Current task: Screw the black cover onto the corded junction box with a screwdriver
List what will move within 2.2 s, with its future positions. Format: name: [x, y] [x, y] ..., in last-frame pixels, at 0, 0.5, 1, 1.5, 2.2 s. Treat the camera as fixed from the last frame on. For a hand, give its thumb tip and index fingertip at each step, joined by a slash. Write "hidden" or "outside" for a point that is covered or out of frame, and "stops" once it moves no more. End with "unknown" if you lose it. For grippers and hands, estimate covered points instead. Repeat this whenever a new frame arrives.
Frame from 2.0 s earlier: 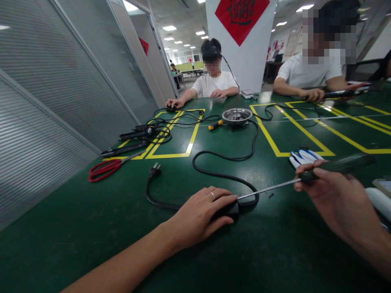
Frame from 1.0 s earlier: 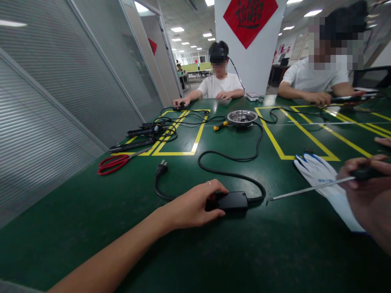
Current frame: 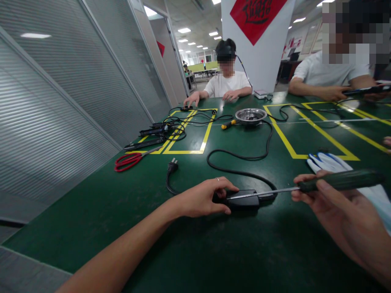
long screwdriver with dark green handle: [307, 186] [318, 181] [325, 177] [326, 177] [350, 176]
left hand: [231, 215]/[240, 192] [231, 205]/[236, 205] [226, 202]/[235, 205] [228, 205]/[231, 207] [240, 213]/[255, 198]
right hand: [320, 183]/[312, 176] [331, 175]/[324, 172] [339, 170]/[332, 166] [340, 170]/[332, 166] [368, 166]/[377, 157]

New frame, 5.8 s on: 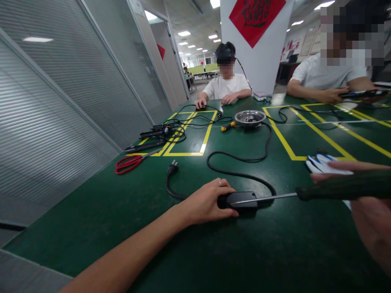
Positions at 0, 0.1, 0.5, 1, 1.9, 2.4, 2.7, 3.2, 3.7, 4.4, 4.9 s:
long screwdriver with dark green handle: [309, 193] [309, 194] [332, 181] [329, 199] [318, 194] stops
black junction box cover: [241, 200] [242, 200] [240, 200] [215, 177] [252, 211] [284, 190] [292, 190] [292, 176] [269, 174] [275, 175] [275, 175]
black junction box base shell: [243, 210] [243, 209] [242, 210] [219, 184] [213, 185] [216, 182] [219, 183] [219, 182] [218, 181] [232, 188] [251, 215]
black power cord with inline circuit board: [241, 203] [242, 203] [240, 203] [215, 181] [213, 181] [214, 180] [217, 181] [215, 177] [213, 175] [213, 170] [221, 177]
left hand: [238, 217]/[241, 196] [238, 217]/[241, 196] [242, 219]/[241, 194] [221, 185]/[218, 173] [249, 222]/[249, 205] [218, 181]/[212, 174] [221, 183]/[216, 175] [220, 178]/[213, 172] [219, 177]/[212, 171] [217, 173]/[211, 167] [225, 182]/[220, 173]
right hand: [356, 197]/outside [357, 198]/outside [365, 163]/[374, 144] [311, 173]/[310, 162] [266, 222]/[257, 192] [295, 179]/[280, 175] [297, 176]/[279, 176] [295, 163]/[280, 167] [265, 177]/[261, 163] [248, 197]/[240, 195] [262, 226]/[263, 216]

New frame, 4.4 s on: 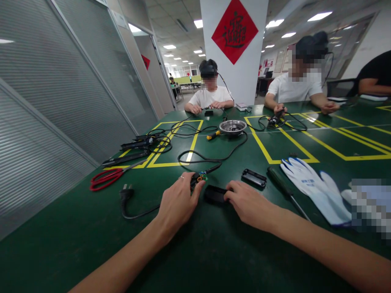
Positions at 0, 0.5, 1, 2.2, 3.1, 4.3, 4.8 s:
black junction box cover: [254, 179] [254, 179] [254, 179] [254, 179] [258, 185] [223, 207] [224, 211]
black junction box base shell: [217, 195] [234, 219] [233, 221] [231, 219] [228, 219] [226, 216] [226, 221]
black power cord with inline circuit board: [197, 179] [205, 185] [231, 214] [230, 214] [225, 215] stops
left hand: [202, 182]/[196, 177] [209, 189]/[205, 182] [231, 234]/[232, 203] [226, 229]/[241, 207] [225, 225]/[239, 207] [227, 222]/[231, 193] [237, 231]/[233, 191]
right hand: [231, 202]/[225, 201] [245, 228]/[245, 219] [254, 212]/[242, 207] [250, 213]/[241, 211] [261, 188]/[259, 174] [266, 190]/[263, 177] [269, 184]/[271, 173]

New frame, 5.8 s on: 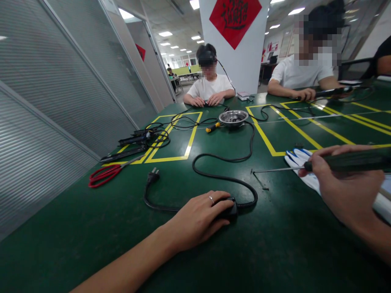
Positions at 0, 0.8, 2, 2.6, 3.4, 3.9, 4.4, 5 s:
long screwdriver with dark green handle: [318, 165] [315, 175] [312, 178] [308, 180] hidden hidden hidden [292, 181]
black junction box cover: [224, 207] [223, 209] [224, 209] [224, 210] [224, 209] [222, 207] [229, 200] [230, 201]
black power cord with inline circuit board: [222, 210] [222, 212] [223, 212] [223, 213] [223, 211] [221, 210] [229, 204] [230, 204]
small black screw: [251, 172] [232, 197] [234, 199] hidden hidden hidden hidden hidden
small black screw: [265, 189] [265, 189] [265, 189] [265, 189] [265, 189] [265, 189] [243, 196] [219, 203]
left hand: [227, 222]/[237, 205] [228, 223]/[235, 205] [230, 223]/[234, 204] [232, 224]/[242, 206] [230, 225]/[238, 203] [222, 222]/[222, 203] [220, 214]/[224, 201] [209, 194]/[220, 198]
right hand: [307, 160]/[328, 154] [319, 163]/[334, 161] [316, 166]/[326, 160] [312, 169]/[321, 164] unknown

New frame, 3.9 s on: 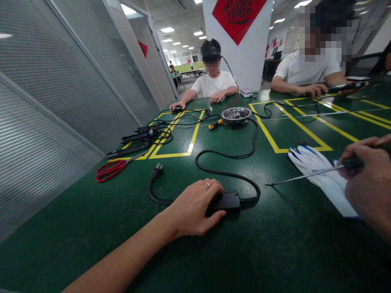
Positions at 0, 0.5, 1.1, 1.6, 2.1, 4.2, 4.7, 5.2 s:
long screwdriver with dark green handle: hidden hidden [294, 176] [292, 177] [309, 165] [296, 180] hidden hidden
black junction box cover: [224, 201] [231, 195] [232, 195] [232, 195] [232, 194] [232, 196] [232, 196] [225, 190]
black junction box base shell: [227, 210] [232, 204] [232, 204] [233, 204] [233, 203] [234, 205] [234, 205] [228, 198]
black power cord with inline circuit board: [224, 204] [231, 198] [232, 198] [232, 198] [232, 197] [232, 199] [232, 199] [225, 194]
small black screw: [269, 185] [247, 191] [222, 197] [222, 199] hidden hidden hidden hidden
left hand: [224, 215]/[225, 197] [223, 208]/[227, 195] [212, 189]/[223, 193] [221, 202]/[224, 200] [219, 201]/[224, 202] [229, 212]/[234, 188] [229, 212]/[233, 189] [226, 204]/[230, 181]

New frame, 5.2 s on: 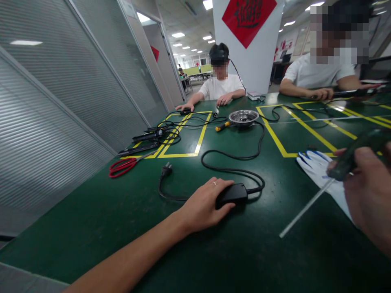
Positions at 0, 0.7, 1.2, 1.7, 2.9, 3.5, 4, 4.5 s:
black junction box cover: [232, 192] [213, 181] [214, 179] [224, 189] [275, 169] [261, 171] stops
black junction box base shell: [235, 200] [216, 187] [217, 187] hidden [215, 187] [214, 187] [218, 191] [244, 209]
black power cord with inline circuit board: [232, 195] [212, 184] [213, 183] [215, 186] [208, 181] [203, 173] [207, 173] [230, 193]
left hand: [233, 206]/[236, 183] [219, 187]/[217, 177] [220, 185]/[215, 176] [229, 199]/[226, 181] [218, 182]/[212, 173] [211, 171]/[206, 169] [212, 173]/[207, 169] [234, 200]/[228, 189]

